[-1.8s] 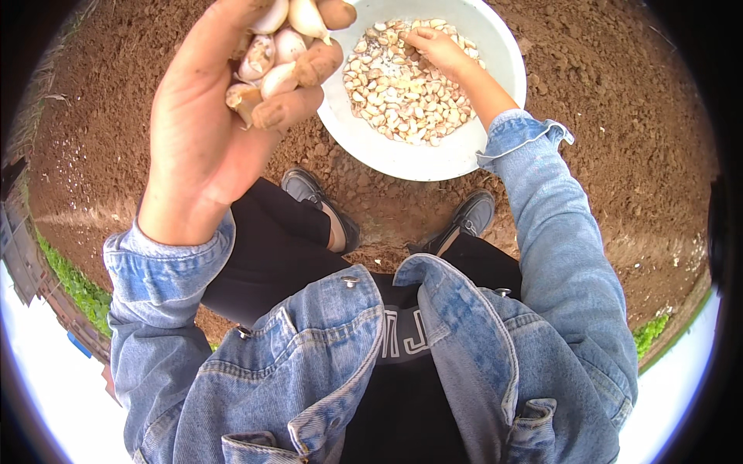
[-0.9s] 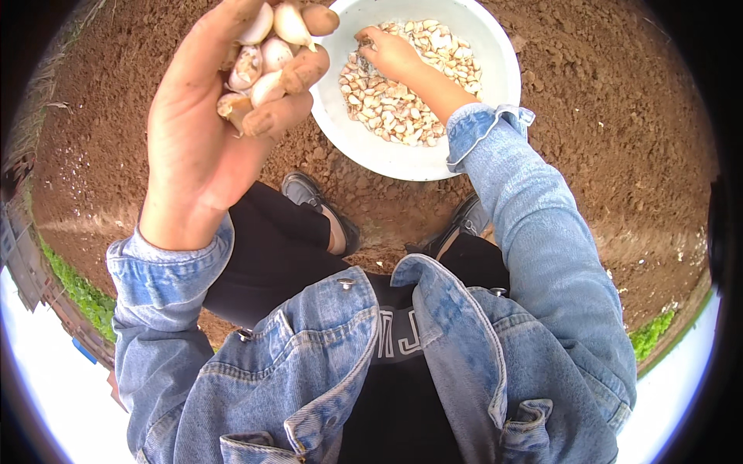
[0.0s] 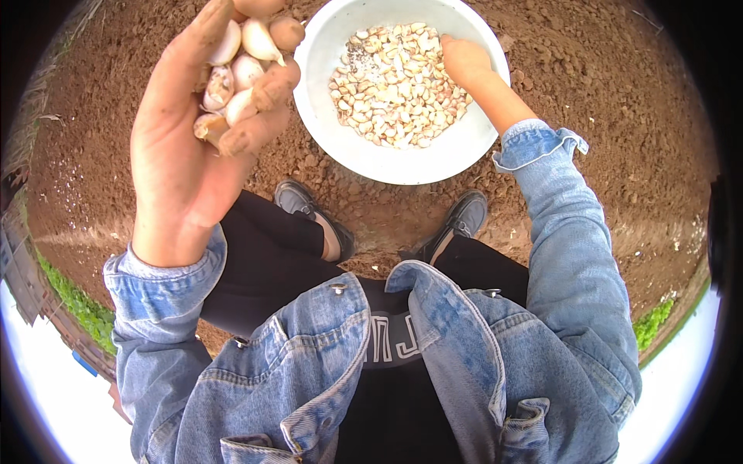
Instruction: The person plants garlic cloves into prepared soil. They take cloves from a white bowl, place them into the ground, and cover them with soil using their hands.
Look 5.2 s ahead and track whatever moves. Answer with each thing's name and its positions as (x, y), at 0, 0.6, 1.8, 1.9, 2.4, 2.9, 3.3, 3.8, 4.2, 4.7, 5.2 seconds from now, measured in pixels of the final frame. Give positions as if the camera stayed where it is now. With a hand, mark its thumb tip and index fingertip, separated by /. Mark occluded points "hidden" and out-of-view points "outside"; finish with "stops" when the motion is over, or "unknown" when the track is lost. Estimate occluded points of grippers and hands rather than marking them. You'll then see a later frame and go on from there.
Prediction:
handful of garlic cloves: (238, 77) (239, 85) (238, 90) (239, 91) (246, 89) (245, 88) (252, 81) (253, 84) (246, 93) (254, 82) (264, 69)
small handful of garlic cloves: hidden hidden (443, 37) (443, 39) (441, 49) (439, 59) (437, 68) hidden hidden hidden (434, 43)
left hand: (200, 17)/(275, 2) (201, 12)/outside (201, 13)/outside (198, 23)/(277, 5) (206, 17)/(282, 5) (206, 17)/(280, 4) outside (218, 5)/outside (204, 21)/(289, 2) outside outside
right hand: (452, 52)/(448, 48) (405, 67)/(402, 63) (425, 25)/(427, 35) (433, 47)/(431, 50) (446, 68)/(439, 64) (424, 72)/(426, 69) (414, 50)/(412, 59) (423, 55)/(419, 55) (415, 59)/(415, 54) (404, 69)/(407, 62) (417, 31)/(417, 43)

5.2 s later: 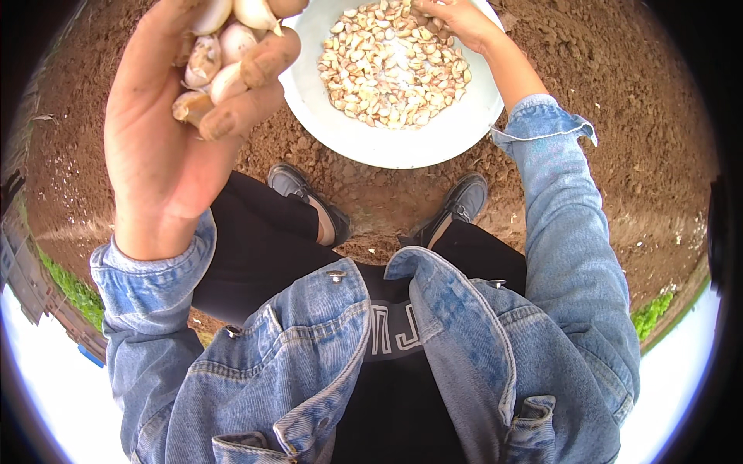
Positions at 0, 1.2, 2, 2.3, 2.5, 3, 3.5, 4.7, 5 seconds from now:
handful of garlic cloves: (226, 55) (315, 208) hidden hidden hidden hidden hidden (649, 206) (629, 184)
small handful of garlic cloves: (434, 21) (417, 142) hidden hidden hidden hidden hidden hidden hidden
left hand: outside (309, 147)/(349, 155) unknown
right hand: (417, 8)/(417, 20) (378, 153)/(361, 148) unknown

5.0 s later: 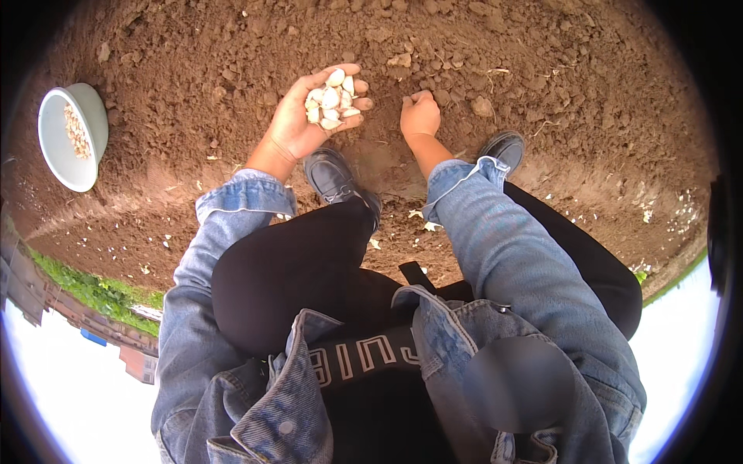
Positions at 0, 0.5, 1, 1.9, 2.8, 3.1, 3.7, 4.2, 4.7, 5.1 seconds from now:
handful of garlic cloves: (331, 100) (366, 78) (342, 79) (340, 54) (356, 52) (367, 50) (379, 54) (381, 51) stops
garlic clove: hidden (377, 55) outside outside stops
garlic clove: hidden hidden hidden (344, 28) (401, 0) outside stops
garlic clove: hidden hidden hidden hidden hidden (368, 22) outside (478, 2) stops
garlic clove: hidden hidden hidden hidden hidden hidden hidden hidden (381, 32) (509, 16)
left hand: (323, 73)/(355, 69) (368, 48)/(398, 59) (332, 53)/(362, 50) (326, 26)/(354, 12) (342, 23)/(370, 15) (357, 19)/(377, 24) (374, 21)/(402, 23) (371, 18)/(402, 20) (375, 15)/(404, 20) (375, 18)/(407, 24)
right hand: (404, 99)/(413, 102) (396, 58)/(395, 35) outside (352, 33)/(364, 25) outside (372, 33)/(368, 15) outside (478, 4)/(480, 2) (384, 39)/(387, 27) (502, 15)/(515, 22)

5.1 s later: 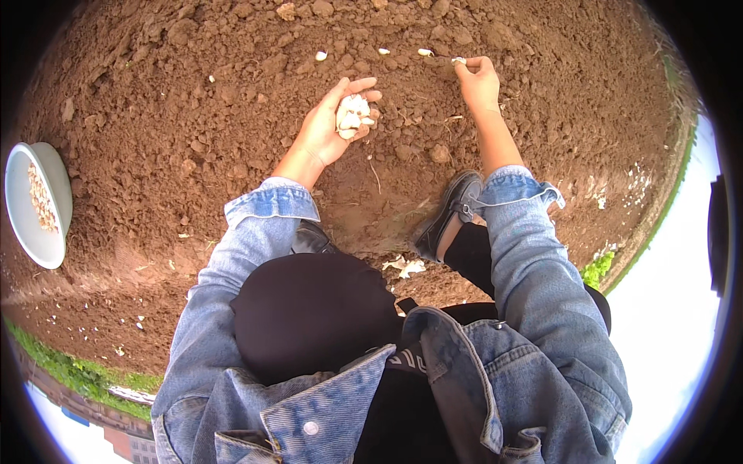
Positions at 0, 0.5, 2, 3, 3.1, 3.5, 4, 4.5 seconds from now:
handful of garlic cloves: (353, 116) (360, 111) (358, 130) (367, 123) (368, 124) stops
garlic clove: hidden hidden hidden (435, 117) (460, 119) (458, 162) hidden hidden
left hand: (343, 81)/(371, 83) (352, 76)/(380, 80) (349, 97)/(378, 102) (362, 91)/(384, 98) (365, 93)/(386, 101) (365, 93)/(385, 101) (361, 97)/(389, 102) (366, 100)/(390, 94)
right hand: (454, 61)/(465, 66) (456, 65)/(464, 63) (410, 159)/(419, 160) (444, 109)/(433, 110) (467, 111)/(459, 112) (453, 162)/(457, 162) (452, 152)/(453, 148) (395, 123)/(397, 108)

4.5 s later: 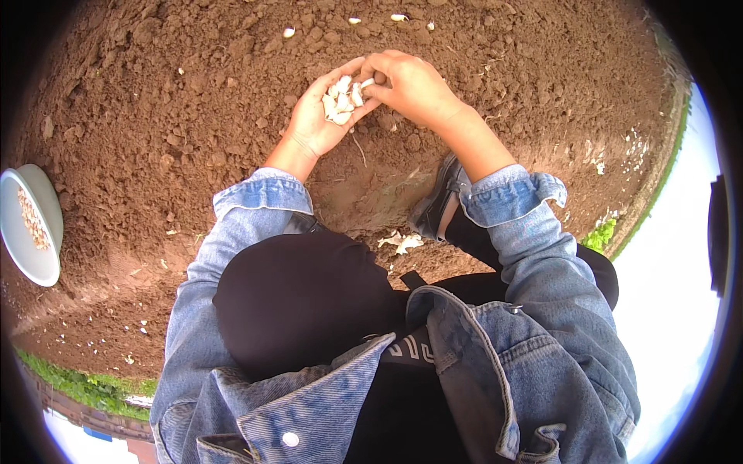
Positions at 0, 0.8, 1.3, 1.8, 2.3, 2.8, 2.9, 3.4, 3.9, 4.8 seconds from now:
handful of garlic cloves: (342, 100) (274, 108) (450, 93) (460, 99) (463, 101) (465, 89) (462, 88) (465, 92) (454, 94) (458, 106)
garlic clove: (367, 84) (432, 44) (459, 32) stops
garlic clove: hidden hidden hidden (503, 79) (492, 39) (486, 32) (487, 33) (493, 37) stops
garlic clove: hidden hidden hidden hidden hidden hidden hidden (516, 78) (447, 110) (459, 112)
left hand: (335, 69)/(361, 62) (274, 56)/(309, 61) (454, 63)/(472, 74) (466, 69)/(478, 82) (470, 75)/(482, 82) (474, 60)/(484, 68) (472, 50)/(481, 66) (476, 57)/(488, 76) (466, 65)/(476, 80) (475, 76)/(473, 92)
right hand: (368, 89)/(369, 74) (447, 30)/(450, 27) (487, 73)/(479, 59) (496, 89)/(495, 79) (489, 40)/(491, 40) (483, 28)/(483, 24) (495, 31)/(493, 25) (511, 84)/(510, 76) (448, 111)/(447, 109) (501, 100)/(492, 86)

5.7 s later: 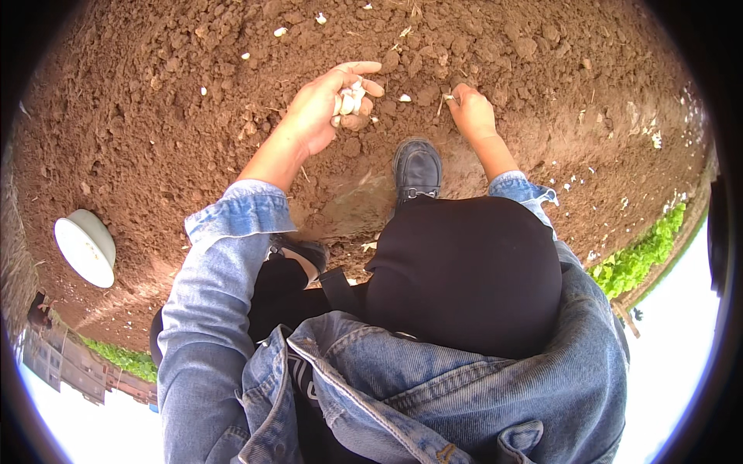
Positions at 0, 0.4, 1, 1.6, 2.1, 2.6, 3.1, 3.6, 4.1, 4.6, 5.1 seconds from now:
handful of garlic cloves: (348, 102) (365, 105) (387, 127) (377, 109) (382, 107) (376, 101) (376, 99) (384, 97) (390, 104) (391, 101) (393, 91)
garlic clove: hidden hidden (431, 89) (461, 86) (481, 85) stops
garlic clove: hidden hidden hidden hidden (399, 98) (516, 83) (508, 80) (514, 78) (512, 77) (512, 77) hidden
garlic clove: hidden hidden hidden hidden hidden hidden hidden hidden (413, 83) (539, 75) hidden
left hand: (353, 76)/(378, 70) (369, 79)/(390, 68) (406, 98)/(412, 90) (383, 71)/(413, 80) (380, 71)/(407, 80) (376, 71)/(404, 75) (376, 70)/(402, 74) (384, 67)/(413, 67) (390, 71)/(412, 80) (392, 68)/(414, 76) (384, 49)/(418, 64)
right hand: (448, 100)/(456, 97) (443, 96)/(452, 90) (431, 95)/(431, 85) (477, 88)/(480, 83) (403, 105)/(399, 81) (517, 84)/(520, 80) (509, 86)/(511, 82) (514, 77)/(521, 79) (412, 92)/(414, 79) (536, 76)/(541, 76) (486, 58)/(488, 49)

